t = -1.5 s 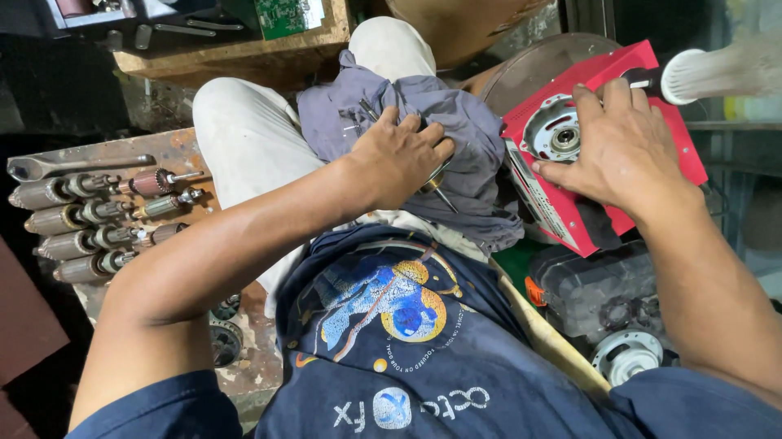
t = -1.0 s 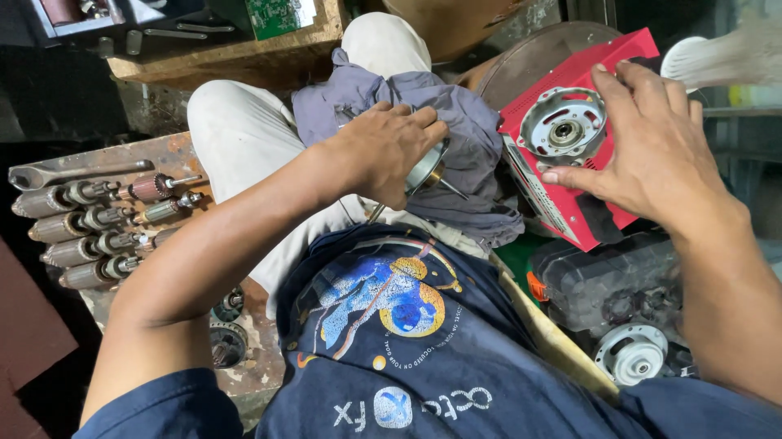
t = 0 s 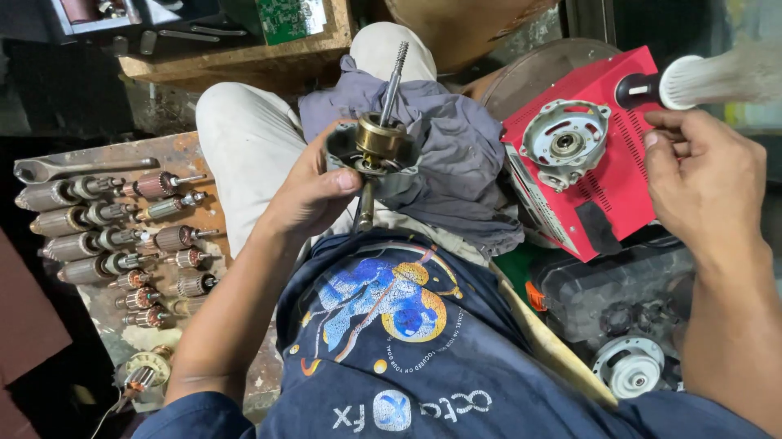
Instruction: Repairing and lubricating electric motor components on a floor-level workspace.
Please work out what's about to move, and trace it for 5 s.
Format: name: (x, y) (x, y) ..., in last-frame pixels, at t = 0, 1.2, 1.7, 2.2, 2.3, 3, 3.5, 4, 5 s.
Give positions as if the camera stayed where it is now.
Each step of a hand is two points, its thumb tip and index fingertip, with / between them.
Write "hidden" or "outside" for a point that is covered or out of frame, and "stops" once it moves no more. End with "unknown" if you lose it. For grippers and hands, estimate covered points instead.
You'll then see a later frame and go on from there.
grey motor housing with brass rotor and shaft: (373, 149) (292, 158) (221, 118) (192, 90) (194, 84) (270, 81) (287, 89) (292, 91) (245, 92)
brown oil bottle with green spout: hidden hidden outside outside outside (397, 7) (412, 22) (414, 26) outside
left hand: (355, 184)/(374, 134) (224, 176)/(326, 126) (208, 154)/(224, 90) (192, 121)/(187, 70) (196, 112)/(192, 67) (278, 100)/(264, 65) (304, 114)/(277, 73) (307, 113)/(282, 75) (258, 109)/(244, 80)
right hand: (661, 142)/(658, 120) (362, 147)/(346, 120) outside outside outside (424, 46)/outside (443, 57)/outside (443, 58)/outside outside

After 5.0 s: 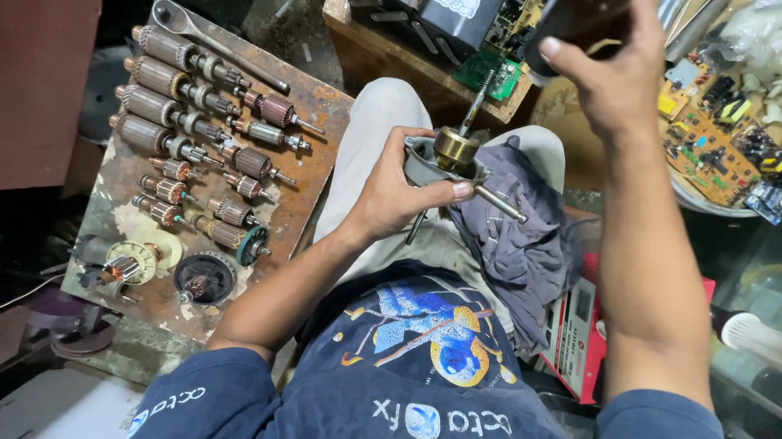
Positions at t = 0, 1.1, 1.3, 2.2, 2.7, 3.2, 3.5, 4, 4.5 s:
grey motor housing with brass rotor and shaft: (445, 162) (453, 164) (464, 184) (475, 241) (465, 245) (456, 243) (457, 244) (468, 258) (499, 260)
left hand: (462, 195)/(439, 141) (470, 208)/(443, 132) (473, 228)/(459, 146) (455, 270)/(508, 208) (436, 264)/(504, 215) (427, 276)/(492, 209) (430, 276)/(489, 210) (443, 282)/(501, 226) (472, 299)/(525, 228)
right hand: (550, 52)/(589, 1) (481, 145)/(483, 139) (511, 155)/(508, 154) (517, 250)/(534, 239) (496, 247)/(507, 244) (505, 253)/(521, 249) (511, 258)/(517, 246) (507, 268)/(518, 261) (634, 309)/(647, 288)

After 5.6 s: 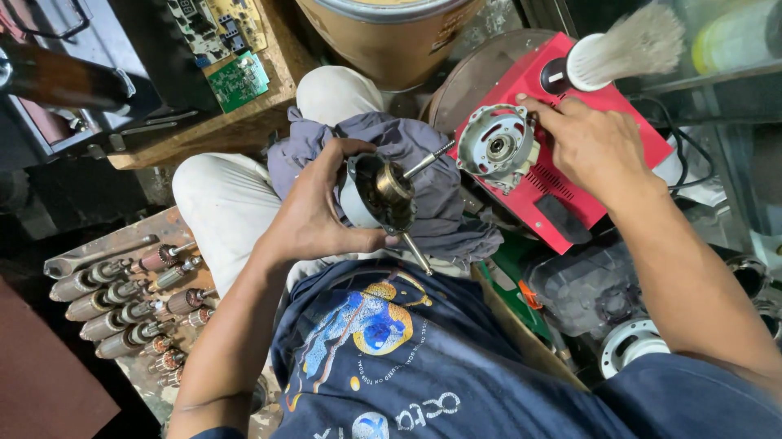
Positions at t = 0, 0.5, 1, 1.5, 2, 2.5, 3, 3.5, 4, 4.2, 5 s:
grey motor housing with brass rotor and shaft: (378, 191) (374, 197) (367, 197) (330, 207) (264, 215) (243, 217) (252, 213) (258, 215) (258, 209) (262, 217) (262, 205)
small yellow rotor fitting with black sleeve: hidden (535, 122) (585, 133) (467, 106) (301, 131) (275, 140) (264, 155) (288, 161) (278, 152) (286, 167) (276, 176)
left hand: (384, 240)/(371, 156) (382, 244)/(368, 160) (378, 245)/(360, 156) (344, 256)/(316, 164) (286, 259)/(240, 178) (269, 256)/(219, 183) (275, 254)/(229, 178) (283, 256)/(237, 179) (285, 256)/(235, 176) (283, 263)/(240, 179) (300, 243)/(226, 175)
right hand: (563, 131)/(528, 97) (563, 128)/(549, 103) (587, 148)/(609, 127) (488, 132)/(473, 86) (329, 148)/(296, 109) (301, 157)/(269, 124) (284, 161)/(263, 138) (303, 159)/(288, 148) (299, 143)/(278, 138) (305, 157)/(290, 148) (290, 196)/(271, 165)

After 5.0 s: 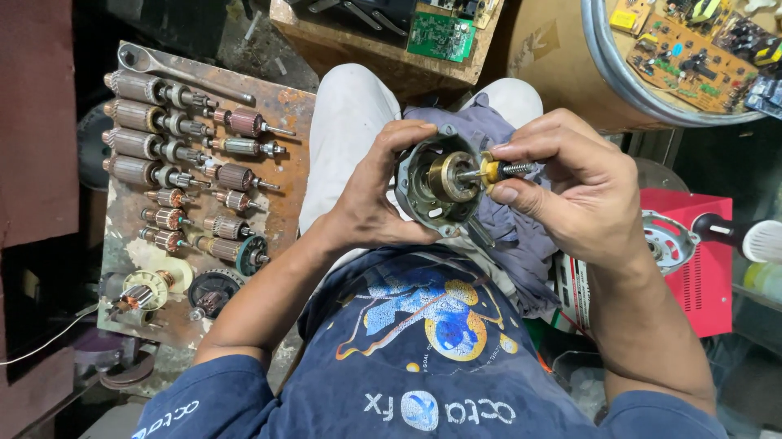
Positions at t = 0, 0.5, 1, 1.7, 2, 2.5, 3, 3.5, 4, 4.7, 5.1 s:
grey motor housing with brass rotor and shaft: (440, 180) (446, 184) (448, 178) (439, 173) (442, 167) (421, 142) (435, 124) (446, 145) (459, 157) (467, 166) (468, 163)
small yellow rotor fitting with black sleeve: (494, 172) (494, 172) (483, 164) (472, 160) (477, 157) (444, 115) (461, 98) (473, 135) (492, 158) (496, 170) (493, 169)
left hand: (443, 234)/(434, 134) (447, 240)/(443, 134) (457, 230)/(445, 128) (442, 224)/(433, 126) (441, 217)/(438, 119) (438, 193)/(408, 90) (449, 183)/(414, 75) (457, 194)/(431, 88) (471, 202)/(448, 92) (479, 207)/(453, 108) (477, 203)/(452, 107)
right hand: (493, 199)/(498, 159) (495, 194)/(501, 160) (489, 186)/(496, 159) (500, 166)/(503, 151) (515, 155)/(522, 130) (365, 423)/(357, 387) (504, 431)/(491, 337) (487, 190)/(513, 108) (464, 191)/(539, 108) (468, 201)/(534, 149) (466, 200)/(534, 139)

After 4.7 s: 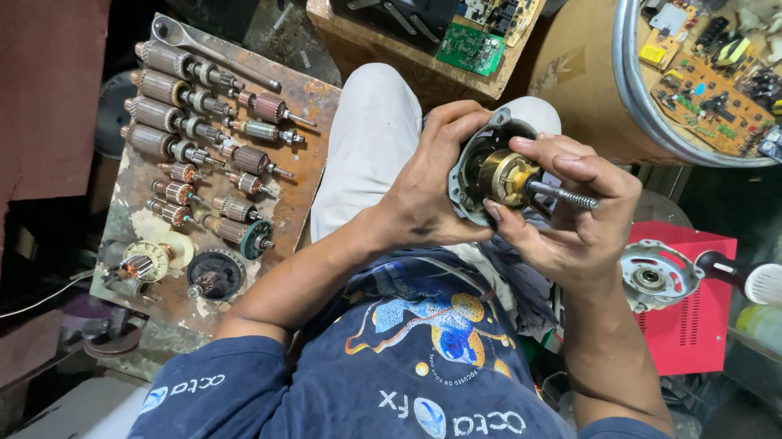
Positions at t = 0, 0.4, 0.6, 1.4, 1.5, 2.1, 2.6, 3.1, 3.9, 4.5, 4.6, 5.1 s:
grey motor housing with brass rotor and shaft: (496, 173) (496, 171) (502, 170) (452, 131) (448, 132) (452, 127) (426, 108) (379, 27) outside stops
small yellow rotor fitting with black sleeve: (523, 182) (520, 181) (531, 179) (465, 123) (457, 126) (460, 111) (431, 94) (390, 17) outside outside outside outside
purple-grey cloth rag: (523, 271) (523, 271) (523, 271) (523, 271) (515, 219) (514, 227) (507, 206) (508, 177) stops
left hand: (498, 216)/(490, 116) (497, 212)/(490, 114) (496, 213)/(492, 113) (467, 178)/(435, 83) (465, 179)/(434, 83) (461, 184)/(447, 81) (441, 163)/(416, 65) (397, 92)/outside (392, 20)/outside (395, 22)/outside (394, 21)/outside (397, 20)/outside
right hand: (493, 208)/(570, 162) (489, 208)/(569, 153) (498, 208)/(578, 150) (504, 191)/(511, 165) (504, 187)/(508, 184) (508, 187)/(511, 182) (510, 194)/(518, 192) outside outside outside outside outside

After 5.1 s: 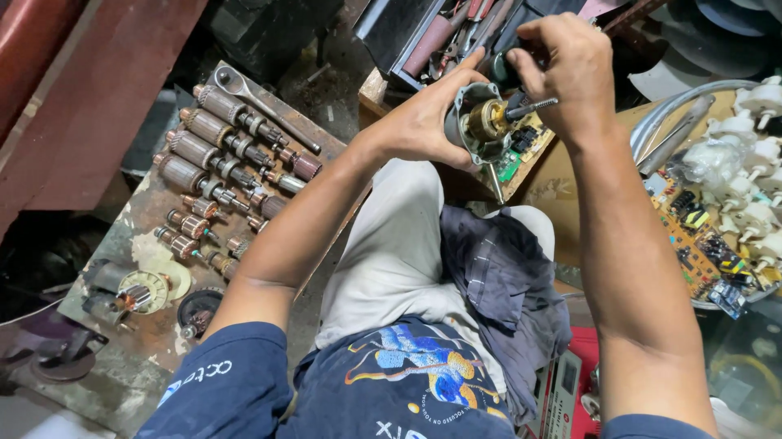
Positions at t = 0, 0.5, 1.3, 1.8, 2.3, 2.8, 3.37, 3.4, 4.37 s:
grey motor housing with brass rotor and shaft: (480, 122) (427, 121) (258, 131) (46, 141) (30, 132) (98, 104) (440, 101) (448, 99) hidden
brown oil bottle with green spout: (513, 69) (501, 72) (402, 68) (230, 125) (242, 150) (261, 152) (289, 153) stops
small yellow rotor fitting with black sleeve: (501, 116) (447, 107) (302, 121) (107, 134) (100, 131) (178, 110) hidden hidden hidden
purple-grey cloth rag: (503, 283) (503, 283) (503, 283) (503, 283) (503, 283) (503, 283) (503, 283) (503, 283) (454, 276)
left hand: (467, 164)/(486, 93) (431, 166)/(436, 90) (319, 172)/(278, 101) (159, 169)/(88, 126) (150, 169)/(81, 122) (220, 173)/(157, 82) (455, 133)/(443, 90) (462, 129)/(446, 86) unknown
right hand: (516, 55)/(523, 33) (499, 73)/(536, 10) (399, 92)/(438, 49) (250, 155)/(255, 109) (251, 172)/(264, 136) (322, 151)/(322, 119) (493, 203)/(498, 180) (495, 204)/(500, 182) (467, 283)/(471, 271)

